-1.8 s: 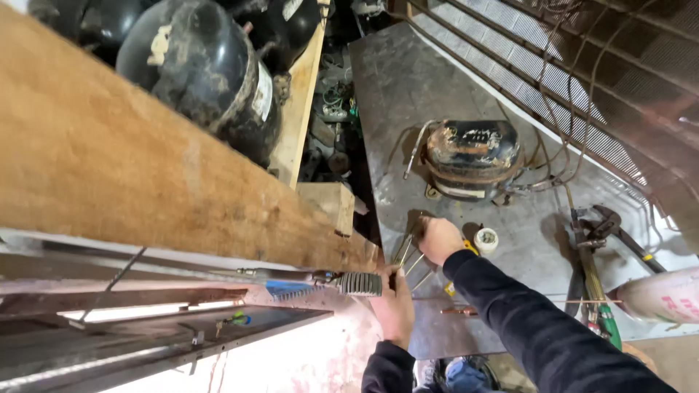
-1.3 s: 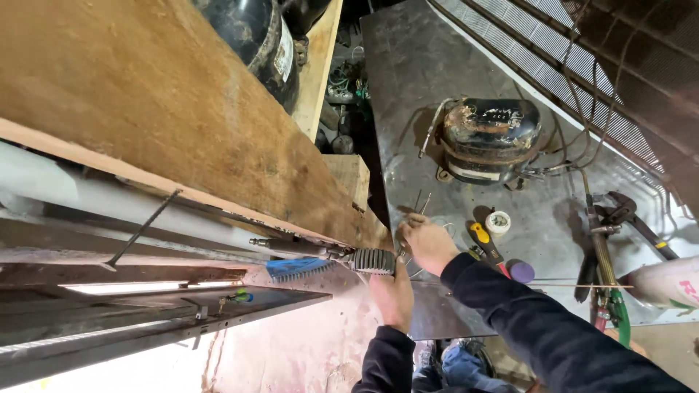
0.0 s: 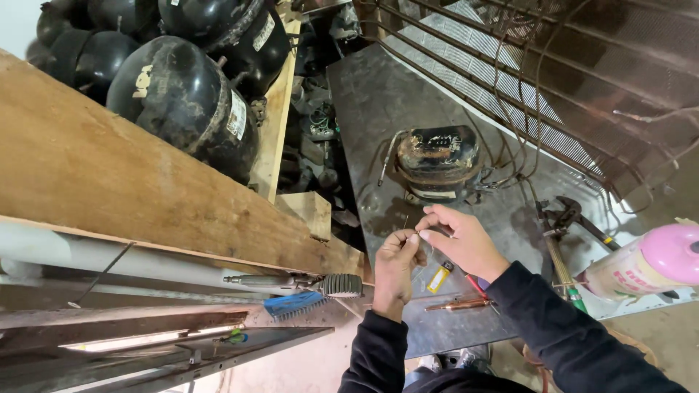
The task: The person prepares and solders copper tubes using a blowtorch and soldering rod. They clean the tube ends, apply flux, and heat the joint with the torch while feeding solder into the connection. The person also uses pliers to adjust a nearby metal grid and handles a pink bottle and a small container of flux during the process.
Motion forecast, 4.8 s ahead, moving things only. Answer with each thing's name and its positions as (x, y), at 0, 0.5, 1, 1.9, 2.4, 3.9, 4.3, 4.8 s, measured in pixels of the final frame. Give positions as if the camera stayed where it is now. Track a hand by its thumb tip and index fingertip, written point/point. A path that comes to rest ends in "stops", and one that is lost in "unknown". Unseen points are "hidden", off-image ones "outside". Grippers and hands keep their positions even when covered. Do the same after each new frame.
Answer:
left hand: (414, 236)/(417, 236) (405, 233)/(413, 231) (379, 203)/(383, 203) (383, 188)/(387, 188) (380, 209)/(387, 214) (385, 205)/(375, 192) stops
right hand: (426, 234)/(422, 214) (418, 221)/(412, 210) (423, 229)/(423, 224) (416, 219)/(422, 212) (396, 218)/(390, 214) (390, 199)/(386, 199) (389, 198)/(389, 198) (390, 198)/(393, 199)

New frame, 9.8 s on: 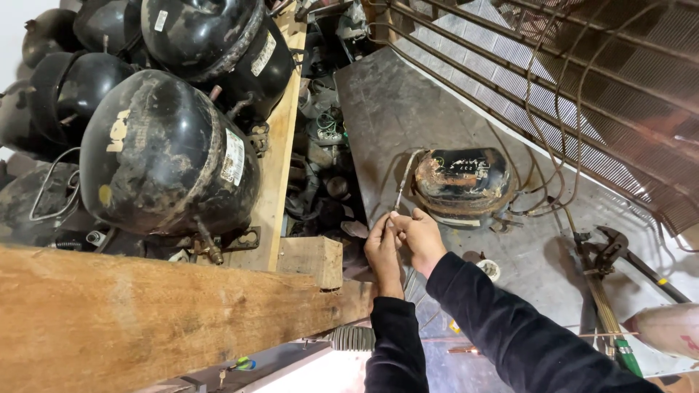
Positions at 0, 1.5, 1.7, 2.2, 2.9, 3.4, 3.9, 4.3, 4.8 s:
long copper soldering rod: hidden hidden hidden hidden (486, 325) (480, 322) (479, 329) (501, 354) (572, 391)
left hand: (391, 221)/(393, 213) (457, 332)/(455, 315) (446, 328)/(446, 316) (456, 335)/(457, 322) (453, 334)/(453, 326) (398, 340)/(406, 328) (388, 349)/(395, 340) (404, 338)/(414, 339) (447, 291)/(463, 287)
right hand: (393, 214)/(401, 217) (505, 268)/(503, 262) (498, 274)/(497, 268) (511, 278)/(512, 266) (496, 327)/(496, 319) (466, 335)/(460, 322) (467, 343)/(453, 331) (499, 366)/(490, 346) outside

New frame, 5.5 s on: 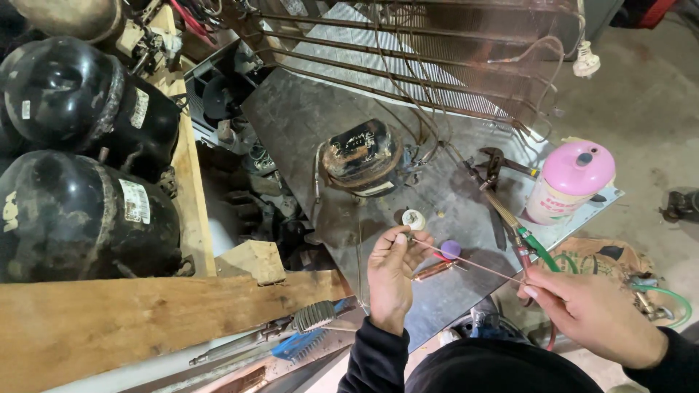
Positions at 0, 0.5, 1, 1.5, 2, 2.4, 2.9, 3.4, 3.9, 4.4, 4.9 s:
pink-topped gas bottle: (568, 181) (568, 181) (570, 186) (342, 70) (343, 105) (345, 114) (335, 115) (327, 110) stops
long copper soldering rod: (513, 279) (541, 278) (638, 267) (637, 245) (567, 235) (522, 206) (526, 184) (535, 140) (525, 147) (508, 161) (516, 171)
left hand: (400, 237)/(410, 230) (448, 231)/(454, 205) (609, 213)/(553, 166) (374, 70)/(337, 53) (355, 100)/(333, 88) (360, 124)/(346, 107) (344, 115)/(325, 100) (357, 127)/(338, 127) (362, 126)/(345, 123) stops
right hand: (528, 293)/(520, 277) (539, 285)/(536, 278) (646, 280)/(628, 263) (646, 258)/(632, 258) (565, 239)/(558, 230) (497, 204)/(505, 214) (467, 189)/(482, 195) (452, 169)/(464, 170) (438, 170)/(439, 168) (438, 179)/(434, 179) (421, 177)/(422, 172)

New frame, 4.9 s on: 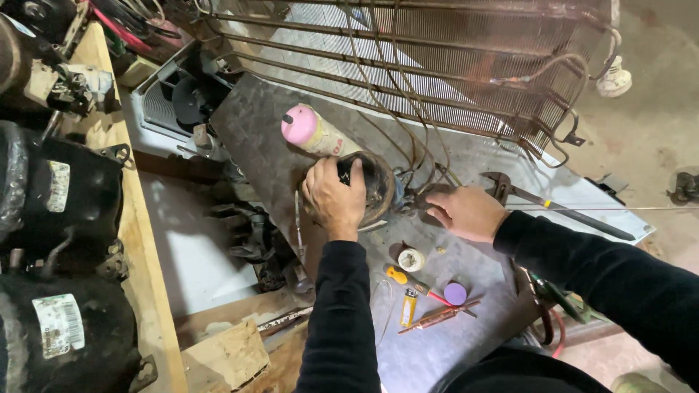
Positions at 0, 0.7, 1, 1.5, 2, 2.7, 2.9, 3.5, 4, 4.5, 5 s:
long copper soldering rod: (552, 209) (580, 237) (603, 258) (616, 332) (569, 307) outside hidden (605, 378) outside outside outside
large pliers with black and yellow handles: (507, 191) (507, 191) (507, 191) (507, 191) (507, 191) (507, 191) (507, 191) (507, 191) (507, 191) (507, 191) (514, 213)
left hand: (359, 164)/(338, 158) (427, 223)/(419, 201) (424, 227)/(420, 214) (417, 250)/(412, 239) (441, 284)/(436, 273) (425, 284)/(423, 273) (437, 323)/(430, 318) (428, 344)/(423, 332) (438, 348)/(427, 327) (455, 297)/(464, 301) (464, 282)/(458, 269)
right hand: (432, 214)/(433, 205) (441, 211)/(432, 197) (452, 219)/(440, 205) (457, 203)/(459, 209) (476, 156)/(459, 155) (492, 261)/(484, 277) (478, 265)/(477, 281) (505, 259)/(505, 251) (524, 259)/(527, 251) (487, 313)/(489, 303) (554, 248)/(565, 227)

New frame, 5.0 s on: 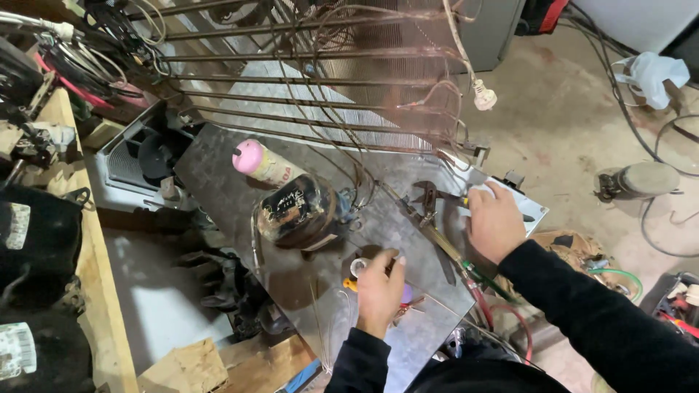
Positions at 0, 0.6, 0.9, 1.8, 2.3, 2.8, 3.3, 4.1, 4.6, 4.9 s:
large pliers with black and yellow handles: (441, 199) (448, 180) (452, 165) (459, 178) (437, 166) (437, 154) (434, 147) (427, 143) (419, 138) (418, 138)
left hand: (402, 261)/(398, 252) (456, 236)/(440, 246) (446, 239)/(437, 247) (435, 192)/(445, 210) (432, 173)/(438, 177) (369, 175)/(359, 172) (341, 188)/(328, 184) (337, 186)/(326, 186) stops
right hand: (470, 218)/(473, 198) (481, 197)/(478, 183) (494, 191)/(488, 175) (469, 246)/(450, 222) (447, 210)/(430, 185) (438, 183)/(448, 157) (434, 173)/(443, 149) (428, 168)/(438, 147) (417, 164)/(427, 145) (417, 162)/(430, 143)

